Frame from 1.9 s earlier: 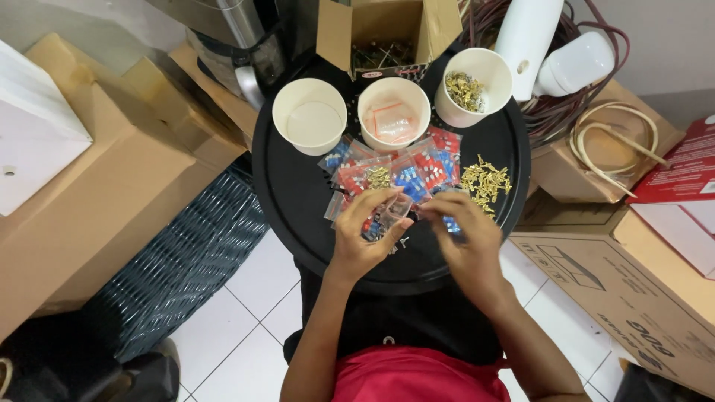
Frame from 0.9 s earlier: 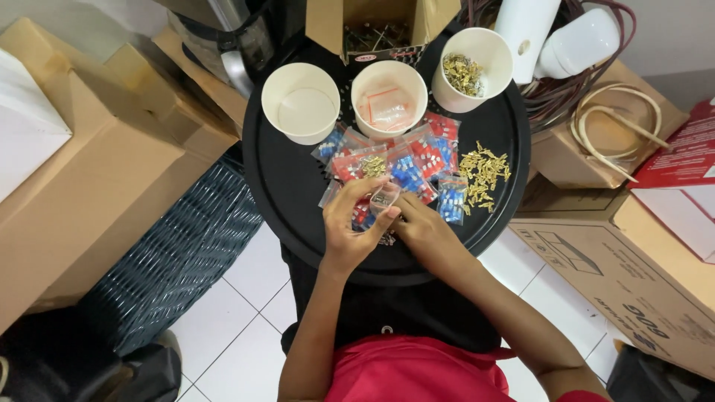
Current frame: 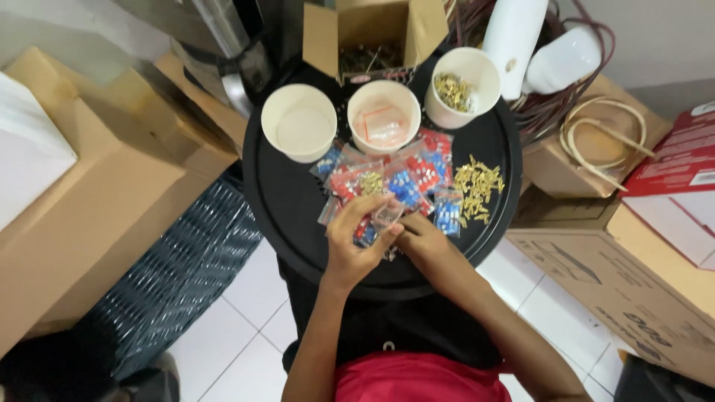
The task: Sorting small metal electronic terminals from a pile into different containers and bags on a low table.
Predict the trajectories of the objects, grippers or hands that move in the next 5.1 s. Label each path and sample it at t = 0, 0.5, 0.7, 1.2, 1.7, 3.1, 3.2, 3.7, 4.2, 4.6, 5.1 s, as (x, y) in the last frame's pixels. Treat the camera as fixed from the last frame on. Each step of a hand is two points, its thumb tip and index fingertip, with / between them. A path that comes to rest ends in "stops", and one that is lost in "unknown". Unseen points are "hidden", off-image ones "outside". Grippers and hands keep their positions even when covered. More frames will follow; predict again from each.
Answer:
left hand: (407, 226)/(393, 200) (407, 223)/(394, 195) (408, 228)/(396, 198) (406, 226)/(390, 196) (407, 225)/(393, 197) (400, 219)/(399, 204) (399, 219)/(402, 204) (407, 222)/(395, 193) (396, 214)/(386, 188) (400, 227)/(388, 183) (407, 235)/(397, 193)
right hand: (388, 234)/(382, 232) (421, 209)/(425, 204) (402, 209)/(394, 208) (400, 245)/(393, 230) (410, 234)/(400, 229) (419, 230)/(426, 228) (421, 228)/(426, 229) (397, 213)/(392, 207) (386, 253)/(391, 234) (401, 240)/(392, 233) (412, 219)/(401, 214)

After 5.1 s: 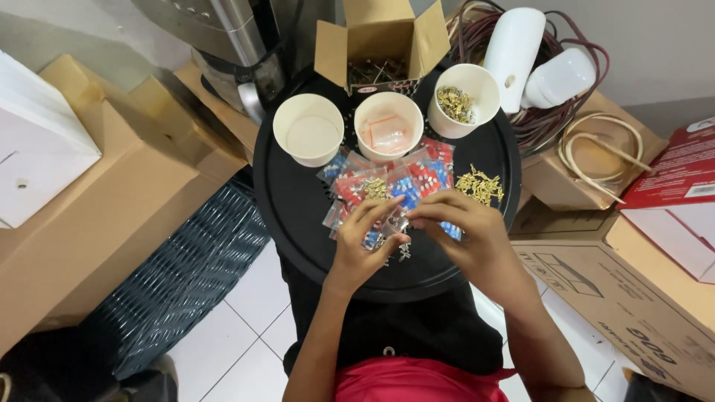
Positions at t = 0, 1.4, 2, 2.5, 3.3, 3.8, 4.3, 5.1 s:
left hand: (410, 237)/(401, 197) (400, 226)/(393, 196) (411, 234)/(403, 200) (408, 233)/(399, 201) (402, 231)/(395, 201) (400, 228)/(392, 201) (403, 229)/(396, 200) (410, 236)/(403, 211)
right hand: (416, 220)/(405, 215) (398, 246)/(391, 242) (403, 215)/(395, 215) (425, 210)/(413, 205) (371, 251)/(381, 239) (380, 242)/(376, 223) (396, 243)/(390, 239) (402, 224)/(397, 222)

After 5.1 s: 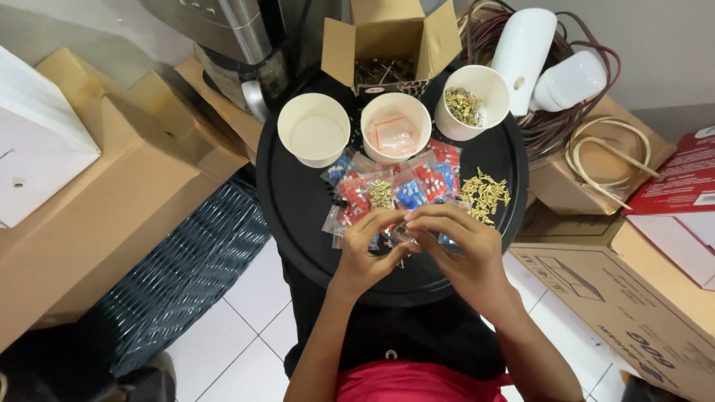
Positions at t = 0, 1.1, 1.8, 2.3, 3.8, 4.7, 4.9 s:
right hand: (412, 230)/(407, 228) (398, 249)/(399, 250) (419, 225)/(412, 223) (429, 228)/(417, 216) (399, 251)/(395, 244) (429, 216)/(419, 210) (393, 254)/(392, 239)

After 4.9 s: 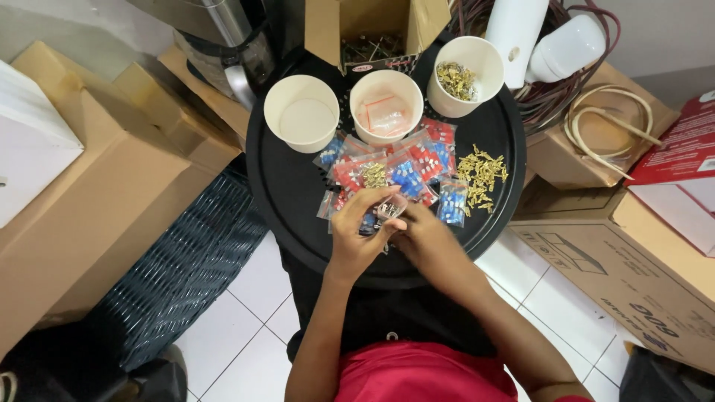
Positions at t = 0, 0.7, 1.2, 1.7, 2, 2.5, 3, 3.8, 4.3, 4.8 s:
right hand: (391, 237)/(389, 221) (382, 249)/(388, 235) (391, 249)/(392, 244) (387, 238)/(387, 231) (388, 242)/(393, 234) (406, 240)/(399, 233) (421, 214)/(405, 210) (407, 206)/(389, 201) (403, 223)/(396, 213) (415, 249)/(412, 228)

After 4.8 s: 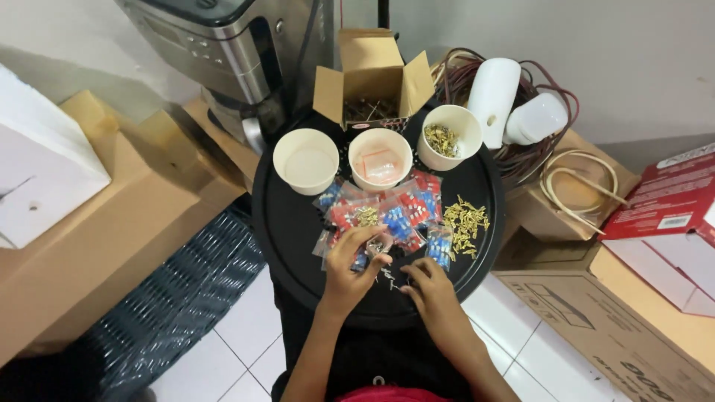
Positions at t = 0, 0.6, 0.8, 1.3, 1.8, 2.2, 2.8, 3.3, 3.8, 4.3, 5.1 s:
left hand: (390, 257)/(384, 229) (391, 257)/(383, 229) (391, 259)/(383, 230) (391, 259)/(385, 231) (394, 262)/(388, 233) (394, 257)/(386, 229) (397, 263)/(389, 234) (398, 264)/(389, 232) (392, 261)/(387, 230) (371, 243)/(382, 211) (390, 258)/(381, 218)
right hand: (402, 288)/(400, 268) (383, 287)/(376, 277) (395, 284)/(388, 269) (396, 288)/(383, 272) (388, 273)/(383, 270) (398, 273)/(391, 269) (408, 251)/(402, 248) (402, 244)/(390, 248) (408, 268)/(400, 261) (399, 286)/(391, 269) (389, 240)/(384, 236)

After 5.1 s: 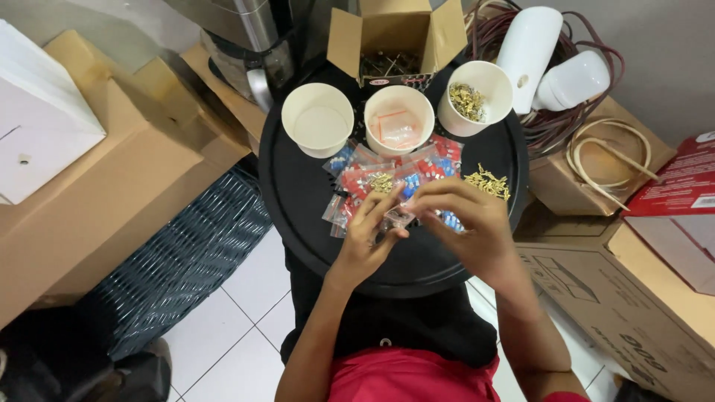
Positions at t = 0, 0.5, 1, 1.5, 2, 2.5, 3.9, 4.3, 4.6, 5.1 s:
small clear zip bag: (394, 219) (394, 220) (396, 213) (409, 208) (421, 215) (426, 222) (412, 213) (416, 218) (411, 219) (417, 219)
left hand: (408, 230)/(400, 187) (409, 235)/(400, 191) (411, 228)/(406, 192) (415, 219)/(414, 191) (421, 215)/(418, 211) (423, 225)/(423, 220) (397, 204)/(391, 203) (412, 231)/(399, 224) (412, 227)/(406, 216) (420, 231)/(412, 206)
right hand: (412, 212)/(408, 208) (405, 209)/(395, 214) (466, 198)/(460, 191) (424, 212)/(423, 194) (427, 222)/(429, 218) (426, 232)/(426, 220) (411, 230)/(419, 227) (407, 229)/(416, 235) (416, 229)/(418, 214) (419, 225)/(421, 224)

